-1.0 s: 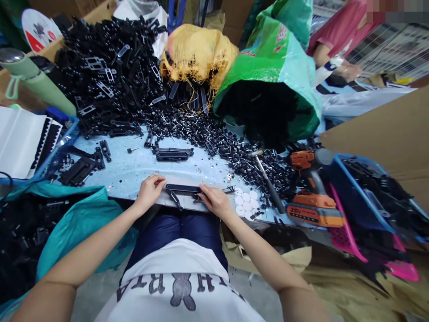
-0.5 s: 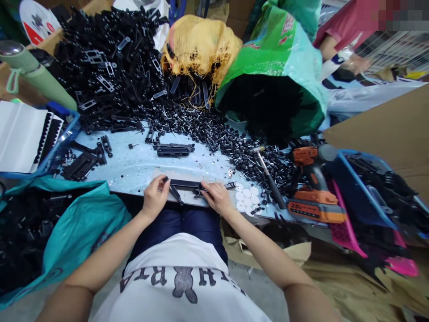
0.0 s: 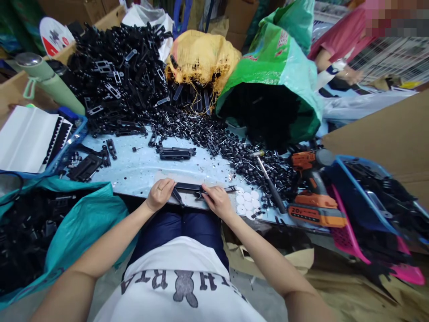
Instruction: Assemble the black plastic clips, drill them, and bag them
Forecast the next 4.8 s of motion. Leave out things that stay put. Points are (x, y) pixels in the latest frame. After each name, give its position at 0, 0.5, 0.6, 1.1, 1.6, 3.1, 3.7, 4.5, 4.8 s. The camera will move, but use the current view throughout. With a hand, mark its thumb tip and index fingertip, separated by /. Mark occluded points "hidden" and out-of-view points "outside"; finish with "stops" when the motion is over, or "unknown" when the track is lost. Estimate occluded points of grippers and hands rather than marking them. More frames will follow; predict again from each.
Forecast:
black hinged clip assembly: (188, 188) (188, 190) (187, 189) (185, 188) (199, 191) (175, 155) stops
black plastic clip body: hidden hidden hidden hidden hidden (203, 96) hidden hidden (188, 140)
short black plastic link: hidden hidden hidden hidden hidden hidden (149, 148) (187, 175) (171, 163)
left hand: (173, 186)/(174, 182) (169, 191)/(169, 184) (174, 194)/(170, 193) (178, 198)/(175, 201) (200, 199)/(201, 187) (131, 142)/(121, 139) (151, 151)/(151, 153) (186, 178)/(187, 176) (174, 165)/(174, 163)
right hand: (204, 196)/(200, 185) (175, 196)/(169, 183) (172, 194)/(166, 182) (175, 198)/(171, 184) (205, 201)/(201, 187) (202, 102)/(208, 103) unknown

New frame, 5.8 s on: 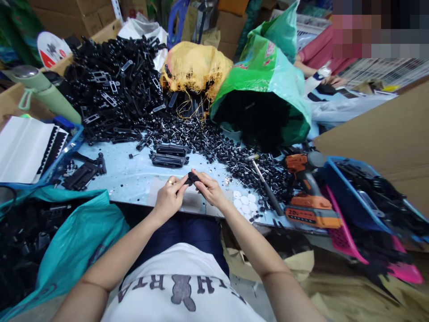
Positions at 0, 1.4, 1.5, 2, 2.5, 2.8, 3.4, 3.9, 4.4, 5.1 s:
black plastic clip body: (192, 178) (195, 196) (195, 193) (187, 192) (189, 192) (187, 192) (187, 194) (185, 190) (186, 186) (188, 186)
short black plastic link: (187, 182) hidden hidden (166, 190) (166, 189) (165, 189) (163, 190) (162, 189) (178, 195) (179, 196)
long black plastic strip: hidden hidden hidden (257, 141) (215, 196) (205, 207) (207, 202) (203, 193) (213, 197) (213, 197)
left hand: (185, 186)/(189, 175) (189, 189)/(201, 187) (187, 188)/(197, 184) (191, 195)/(194, 182) (198, 195)/(202, 185) (194, 195)/(199, 190) (200, 209)/(197, 190) (198, 199)/(196, 186) (147, 158)/(144, 156) (172, 185)/(174, 183)
right hand: (196, 183)/(191, 169) (260, 142)/(261, 141) (265, 144)/(265, 144) (254, 154)/(257, 150) (217, 205)/(212, 195) (208, 212)/(210, 206) (204, 206)/(208, 201) (203, 197)/(206, 192) (213, 161)/(213, 155) (209, 158)/(210, 159)

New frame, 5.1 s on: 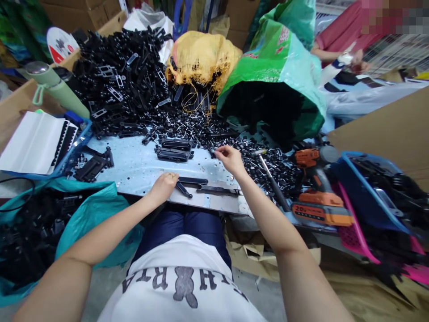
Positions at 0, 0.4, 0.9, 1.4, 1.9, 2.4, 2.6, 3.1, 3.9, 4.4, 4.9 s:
black plastic clip body: (192, 181) (191, 180) (191, 181) (199, 181) (198, 220) (179, 165) (174, 165) stops
black plastic clip body: hidden hidden hidden hidden hidden hidden hidden (211, 104) (201, 183) (198, 172) (188, 171)
short black plastic link: hidden hidden hidden hidden hidden hidden hidden (110, 153) (190, 184) (191, 175) hidden
left hand: (176, 179)/(179, 177) (175, 182)/(182, 175) (176, 181)/(181, 175) (199, 188)/(192, 181) (181, 224)/(198, 203) (178, 172)/(179, 160) (154, 163)/(148, 150) (113, 159)/(107, 158) (195, 188)/(195, 181) (193, 179)/(196, 168) (182, 179)/(183, 167)
right hand: (214, 153)/(215, 154) (209, 175)/(213, 177) (203, 178)/(210, 178) (209, 191)/(220, 190) (202, 191)/(187, 183) (207, 107)/(207, 107) (205, 104)/(210, 103) (210, 111)/(215, 102) (207, 190)/(202, 179) (202, 184)/(199, 168) (195, 179)/(190, 165)

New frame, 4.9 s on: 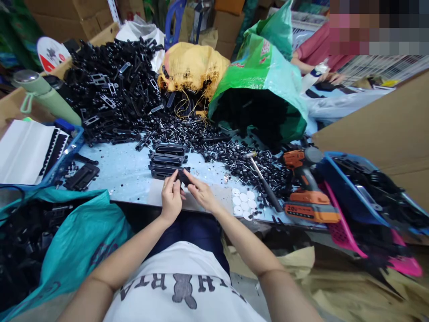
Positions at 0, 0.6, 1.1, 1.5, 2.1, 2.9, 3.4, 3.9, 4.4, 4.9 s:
black plastic clip body: (183, 176) (192, 189) (185, 191) (183, 193) (185, 192) (189, 189) (186, 188) (188, 189) (188, 190) (197, 193)
short black plastic link: hidden hidden (163, 190) (162, 192) (161, 191) (178, 198) (178, 198) (178, 197) (178, 199) hidden
long black plastic strip: hidden hidden (204, 203) (210, 199) (209, 194) (224, 197) (224, 197) (224, 197) (224, 197) (214, 195)
left hand: (177, 184)/(177, 172) (186, 190)/(192, 185) (191, 194)/(194, 186) (196, 208)/(194, 189) (197, 201)/(192, 189) (199, 155)/(199, 157) (167, 179)/(171, 177) (166, 181)/(174, 184) (170, 186)/(177, 185) (196, 202)/(200, 188)
right hand: (189, 183)/(185, 170) (212, 135)/(231, 127) (204, 207)/(208, 201) (203, 205)/(207, 201) (202, 198)/(207, 194) (216, 157)/(213, 153) (208, 190)/(206, 186) (204, 190)/(199, 188) (205, 190)/(200, 189) (206, 194)/(199, 191)

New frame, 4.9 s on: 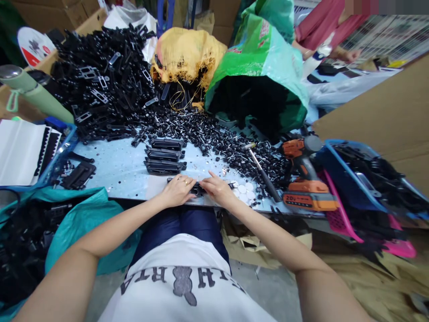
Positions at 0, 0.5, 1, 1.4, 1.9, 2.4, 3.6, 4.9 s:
black plastic clip body: (196, 187) (194, 184) (197, 231) (174, 177) (169, 169) (161, 172) stops
black plastic clip body: hidden hidden hidden hidden hidden (194, 97) (194, 187) (202, 185)
left hand: (195, 196)/(198, 182) (193, 190)/(186, 181) (170, 239)/(194, 212) (175, 185)/(173, 167) (174, 173)/(170, 155) (138, 143)/(136, 144) (188, 182)/(190, 170) (187, 190)/(193, 184)
right hand: (204, 188)/(197, 185) (206, 193)/(216, 187) (180, 199)/(174, 190) (164, 158)/(164, 144) (191, 108)/(191, 105) (197, 105)/(201, 99) (197, 183)/(192, 168) unknown

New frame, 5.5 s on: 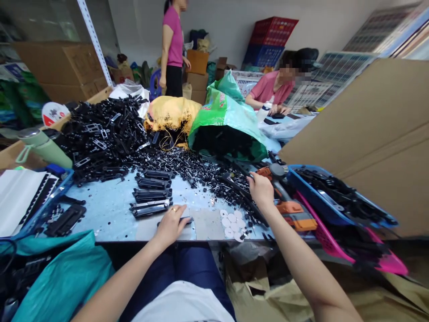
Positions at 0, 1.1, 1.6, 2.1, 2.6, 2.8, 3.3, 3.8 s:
short black plastic link: hidden (157, 227) (156, 226) (162, 227) (169, 229) (169, 229) (169, 230) (170, 233)
long black plastic strip: (243, 172) (200, 226) (200, 224) (200, 222) (200, 222) (200, 222) (200, 222) (192, 225)
left hand: (188, 216)/(188, 205) (194, 238)/(190, 219) (191, 239)/(187, 225) (207, 189)/(209, 191) (163, 210)/(162, 213) (169, 213)/(167, 215) (164, 217)/(167, 212) (171, 227)/(175, 214)
right hand: (246, 179)/(246, 175) (201, 235)/(205, 230) (200, 233)/(202, 226) (214, 209)/(215, 209) (217, 195)/(216, 194) (210, 201)/(208, 198) (199, 216)/(195, 216) (197, 230)/(194, 220)

